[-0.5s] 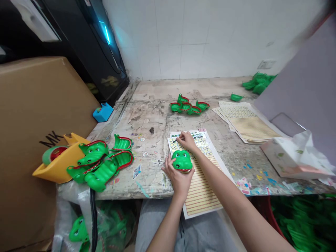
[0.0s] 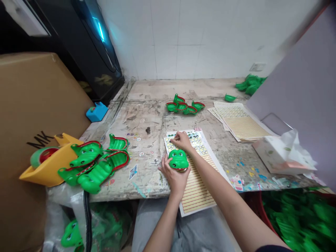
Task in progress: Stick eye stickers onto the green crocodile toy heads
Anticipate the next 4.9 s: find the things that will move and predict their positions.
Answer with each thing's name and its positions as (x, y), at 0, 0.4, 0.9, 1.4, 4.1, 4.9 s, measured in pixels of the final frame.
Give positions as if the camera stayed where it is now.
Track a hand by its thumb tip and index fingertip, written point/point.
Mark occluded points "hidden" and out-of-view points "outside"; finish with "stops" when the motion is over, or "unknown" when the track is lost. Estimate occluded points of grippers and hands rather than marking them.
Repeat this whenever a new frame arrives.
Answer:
green crocodile toy head: (178, 160) (178, 159) (177, 159) (178, 159) (105, 151) (105, 151)
green crocodile toy head: (182, 106) (182, 106) (182, 106) (182, 106) (190, 163) (192, 165)
small metal tweezers: (174, 139) (188, 152) (191, 161) (195, 154) hidden (192, 133)
left hand: (186, 164)/(173, 159) (186, 164)/(173, 159) (188, 164)/(173, 159) (186, 164)/(172, 159) (202, 169)/(188, 163) (205, 168)/(188, 163)
right hand: (172, 139)/(176, 139) (184, 151)/(185, 151) (184, 161)/(185, 162) (187, 159)/(196, 152) unknown

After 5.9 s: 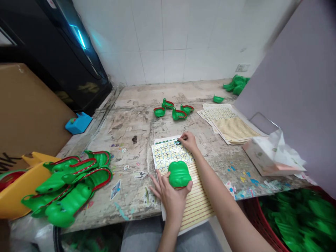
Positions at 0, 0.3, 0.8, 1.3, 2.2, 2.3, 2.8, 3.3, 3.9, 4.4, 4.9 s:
green crocodile toy head: (179, 174) (178, 168) (179, 168) (179, 172) (178, 171) (179, 170) (179, 171) (179, 171) (179, 172) (172, 154) (172, 150)
small metal tweezers: (181, 139) (181, 139) (183, 145) (183, 161) (182, 158) (184, 154) (177, 135) (184, 137) (184, 136) (182, 139) (186, 137)
left hand: (187, 178)/(170, 173) (187, 170)/(171, 168) (188, 171)/(171, 169) (188, 174)/(171, 171) (188, 174)/(171, 172) (188, 174)/(172, 172) (191, 177)/(171, 171) (191, 177)/(171, 172) (190, 177)/(171, 172) (178, 157)/(164, 155) (180, 153)/(165, 151)
right hand: (179, 138)/(182, 138) (177, 139)/(181, 139) (178, 147)/(182, 146) (180, 162)/(180, 161) (186, 159)/(184, 161) (186, 154)/(185, 154) (176, 137)/(176, 139) (182, 138)/(183, 139) (182, 136)/(184, 137) (180, 139)/(182, 139) (184, 137)/(184, 138)

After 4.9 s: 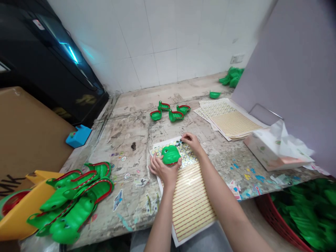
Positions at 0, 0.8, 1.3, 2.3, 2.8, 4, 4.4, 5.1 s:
small metal tweezers: (184, 139) (182, 140) (181, 144) (181, 147) hidden hidden hidden (182, 142)
right hand: (182, 139)/(183, 140) (179, 141)/(183, 141) (177, 146)/(182, 146) (178, 149)/(177, 150) (181, 149)/(173, 152) unknown

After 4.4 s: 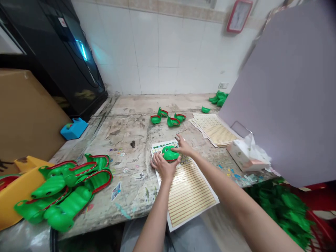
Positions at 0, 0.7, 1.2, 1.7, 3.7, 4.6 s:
left hand: (179, 156)/(164, 154) (177, 154)/(163, 154) (177, 154)/(163, 154) (176, 154)/(163, 154) (174, 155)/(163, 154) (166, 157)/(163, 155)
right hand: (172, 148)/(175, 134) (178, 144)/(178, 144) (178, 145)/(179, 147) (176, 146)/(180, 148) (175, 148)/(179, 151) (170, 155)/(176, 154)

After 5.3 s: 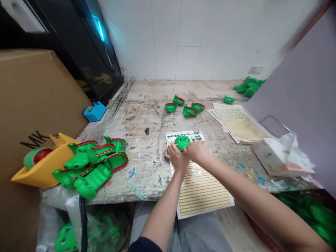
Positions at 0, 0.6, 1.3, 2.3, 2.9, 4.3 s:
green crocodile toy head: (182, 143) (183, 143) (179, 146) (178, 146) (173, 147) (172, 149)
small metal tweezers: hidden hidden (200, 136) (200, 136) (197, 142) (199, 139)
left hand: (181, 148)/(178, 146) (191, 148)/(177, 146) (192, 147)/(178, 145) (192, 147)/(177, 145) (191, 147)/(175, 146) (189, 146)/(176, 147)

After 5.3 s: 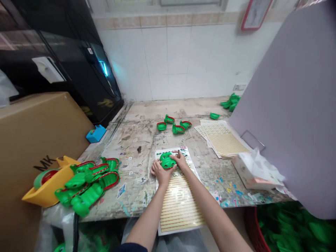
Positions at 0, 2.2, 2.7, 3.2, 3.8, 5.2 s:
green crocodile toy head: (167, 161) (73, 183) stops
green crocodile toy head: (162, 127) (161, 124) (162, 167) (173, 174) (169, 175) (176, 171)
right hand: (170, 155)/(172, 155) (160, 131)/(158, 131) (166, 159)/(166, 161) (173, 161)/(174, 165) (183, 152)/(182, 150) (183, 152)/(184, 153)

